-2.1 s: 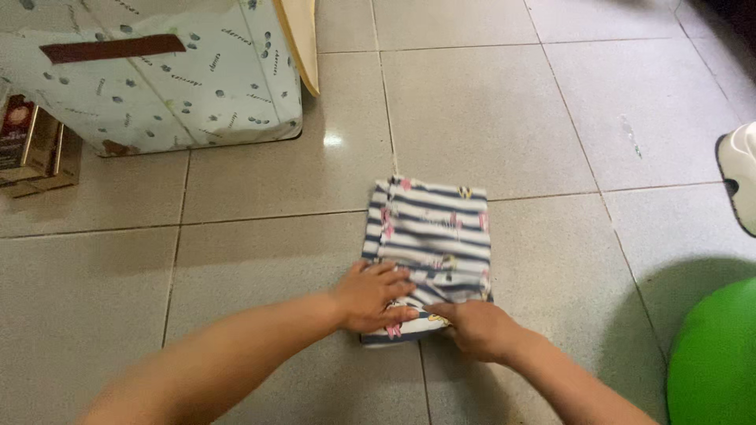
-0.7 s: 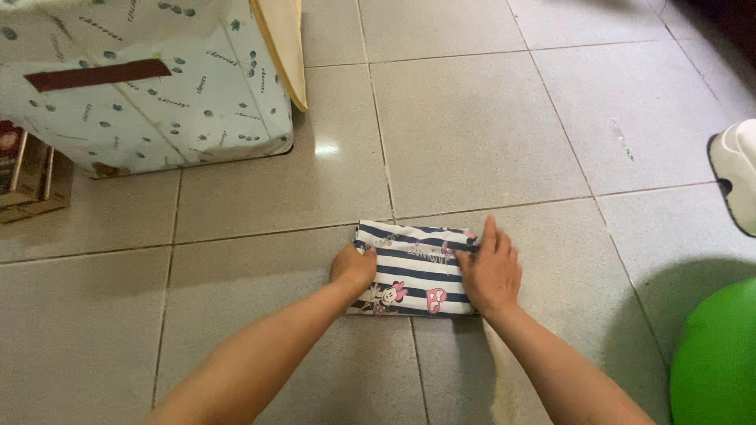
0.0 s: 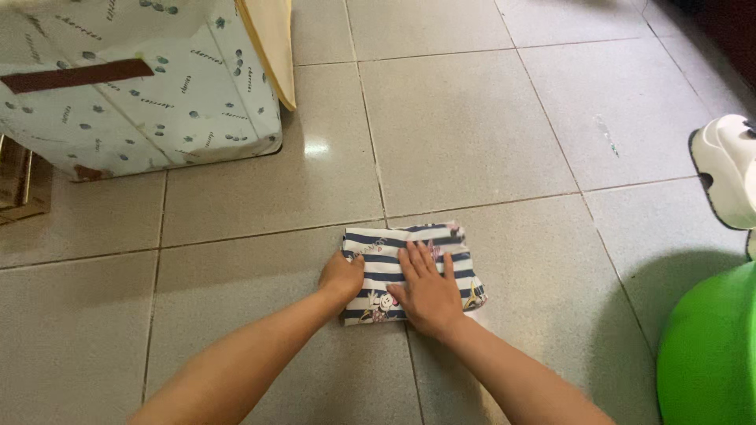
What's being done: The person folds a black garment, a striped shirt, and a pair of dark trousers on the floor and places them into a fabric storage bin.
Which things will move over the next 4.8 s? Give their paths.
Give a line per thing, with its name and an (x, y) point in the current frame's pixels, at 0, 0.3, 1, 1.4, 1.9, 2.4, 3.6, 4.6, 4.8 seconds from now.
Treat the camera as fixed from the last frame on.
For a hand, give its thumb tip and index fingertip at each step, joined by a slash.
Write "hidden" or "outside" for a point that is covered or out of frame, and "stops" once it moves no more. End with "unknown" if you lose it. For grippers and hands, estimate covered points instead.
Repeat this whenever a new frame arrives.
navy and white striped shirt: (408, 269) (408, 271) (399, 272) (418, 292) (427, 300) (461, 306) outside outside (164, 63)
left hand: (361, 257)/(350, 258) (364, 264)/(360, 273) (370, 232)/(380, 243) (394, 279)/(384, 268) (391, 309)/(373, 272) (419, 322)/(413, 259) outside outside (133, 76)/(159, 81)
right hand: (391, 287)/(406, 248) (391, 331)/(397, 261) (419, 274)/(414, 234) (448, 280)/(444, 259) (487, 284)/(455, 287) (482, 315)/(461, 299) outside outside (160, 51)/(189, 66)

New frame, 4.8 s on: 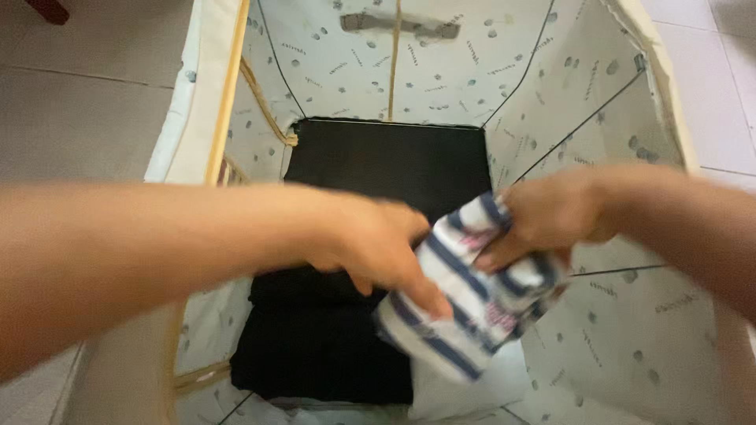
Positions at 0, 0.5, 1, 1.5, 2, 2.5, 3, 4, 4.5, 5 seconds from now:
navy and white striped shirt: (470, 289) (469, 366) (490, 377) (488, 364) (488, 364) hidden hidden hidden hidden hidden
left hand: (429, 307)/(415, 251) (477, 342)/(467, 323) (471, 374)/(462, 336) outside/(512, 405) (392, 317)/(459, 258) (499, 294)/(537, 176) outside outside outside outside
right hand: (469, 268)/(480, 272) (506, 365)/(520, 355) (515, 381)/(523, 372) outside/(524, 401) (482, 338)/(470, 302) (515, 270)/(527, 230) outside outside unknown

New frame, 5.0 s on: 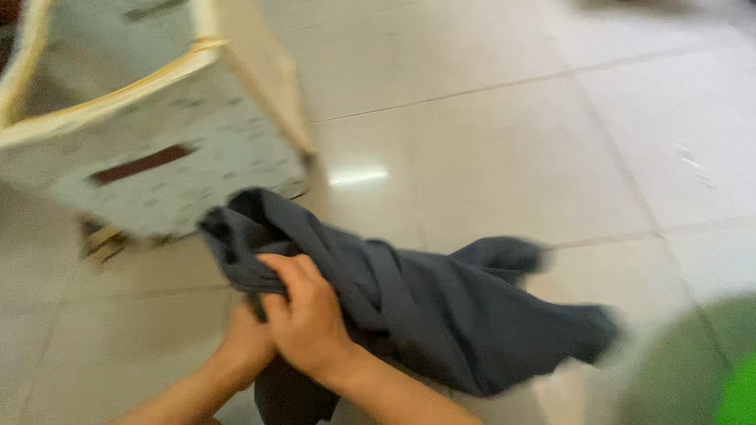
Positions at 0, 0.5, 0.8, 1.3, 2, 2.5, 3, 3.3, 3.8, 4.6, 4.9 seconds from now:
dark gray trousers: (408, 313) (373, 301) (386, 271) (452, 312) (382, 296) (298, 313) (320, 341) (287, 368) (274, 361) (246, 368) (261, 354)
left hand: (294, 307)/(293, 295) (310, 355)/(291, 311) (449, 308)/(410, 252) (330, 263)/(333, 251) (248, 313)/(253, 307) outside outside outside (238, 335)/(228, 300) (322, 335)/(297, 286) (350, 327)/(324, 269)
right hand: (271, 288)/(264, 258) (350, 397)/(336, 322) (435, 319)/(415, 313) (497, 317)/(460, 310) (455, 351)/(442, 360) (333, 378)/(304, 352) outside (278, 363)/(265, 347) (329, 393)/(303, 342) (390, 254)/(390, 248) (401, 247)/(419, 226)

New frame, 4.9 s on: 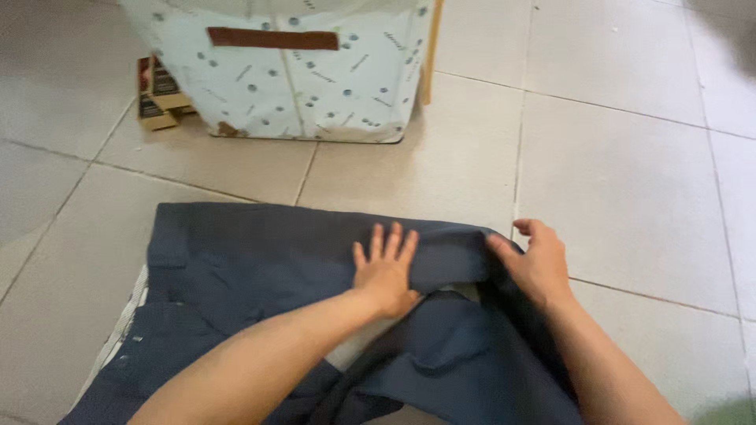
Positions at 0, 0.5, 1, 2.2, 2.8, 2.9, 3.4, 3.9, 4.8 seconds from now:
dark gray trousers: (331, 295) (407, 311) (420, 298) (453, 272) (458, 298) (451, 287) (377, 290) (340, 275) (362, 281)
left hand: (413, 300)/(403, 232) (465, 253)/(455, 233) (503, 258)/(491, 253) (544, 288)/(536, 251) (446, 230)/(444, 227) (448, 206)/(448, 204) (305, 244)/(289, 216) (273, 213)/(253, 184) (435, 386)/(448, 357)
right hand: (495, 241)/(520, 226) (603, 284)/(588, 284) (612, 311)/(623, 295) (683, 352)/(684, 326) (502, 261)/(508, 229) (509, 250)/(522, 224) (397, 285)/(414, 233) (365, 273)/(375, 221) (497, 377)/(490, 360)

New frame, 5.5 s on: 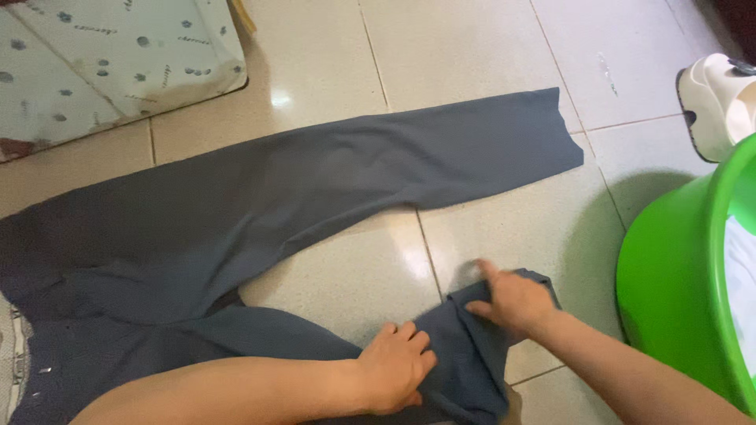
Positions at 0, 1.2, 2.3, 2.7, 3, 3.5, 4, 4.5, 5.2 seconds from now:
dark gray trousers: (260, 236) (276, 227) (304, 229) (319, 266) (300, 263) (235, 258) (227, 242) (223, 260) (221, 250)
left hand: (418, 400)/(426, 361) (429, 291)/(425, 296) (377, 327)/(378, 269) (283, 287)/(248, 238) (216, 290)/(185, 244) (100, 312)/(66, 293) (54, 310)/(19, 314) (131, 380)/(106, 348) (64, 416)/outside
right hand: (474, 307)/(484, 265) (612, 303)/(638, 272) (525, 249)/(548, 214) (362, 240)/(342, 196) (331, 232)/(313, 201) (229, 272)/(216, 250) (186, 295)/(164, 258) (181, 381)/(141, 345) outside/(106, 414)

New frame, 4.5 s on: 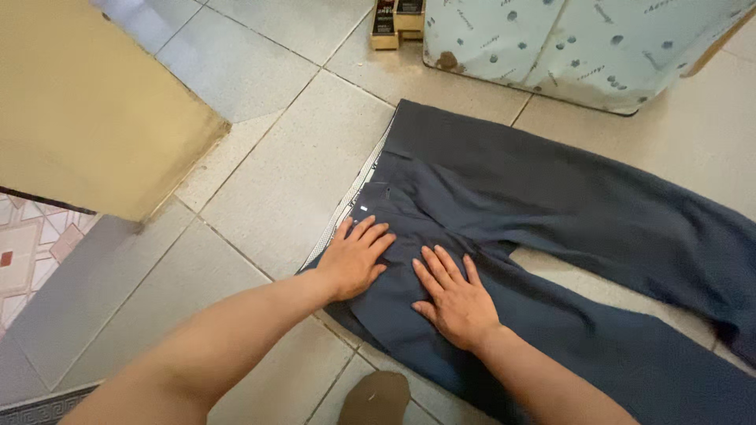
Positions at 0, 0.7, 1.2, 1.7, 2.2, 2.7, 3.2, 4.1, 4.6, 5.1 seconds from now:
dark gray trousers: (514, 254) (513, 241) (508, 198) (534, 196) (550, 260) (536, 270) (536, 261) (576, 263) (557, 266) (573, 269)
left hand: (384, 269)/(390, 235) (337, 250)/(313, 244) (376, 100)/(386, 102) (435, 115)/(418, 103) (362, 173)/(345, 154) (422, 202)/(436, 187) (431, 163)/(427, 157) (490, 197)/(485, 173) (488, 186)/(480, 175) (533, 219)/(528, 184)
right hand: (413, 305)/(413, 257) (364, 329)/(361, 276) (476, 173)/(456, 170) (490, 124)/(499, 114) (419, 191)/(428, 182) (457, 240)/(472, 222) (493, 187)/(504, 184) (572, 208)/(574, 210) (595, 252)/(610, 234) (656, 302)/(661, 267)

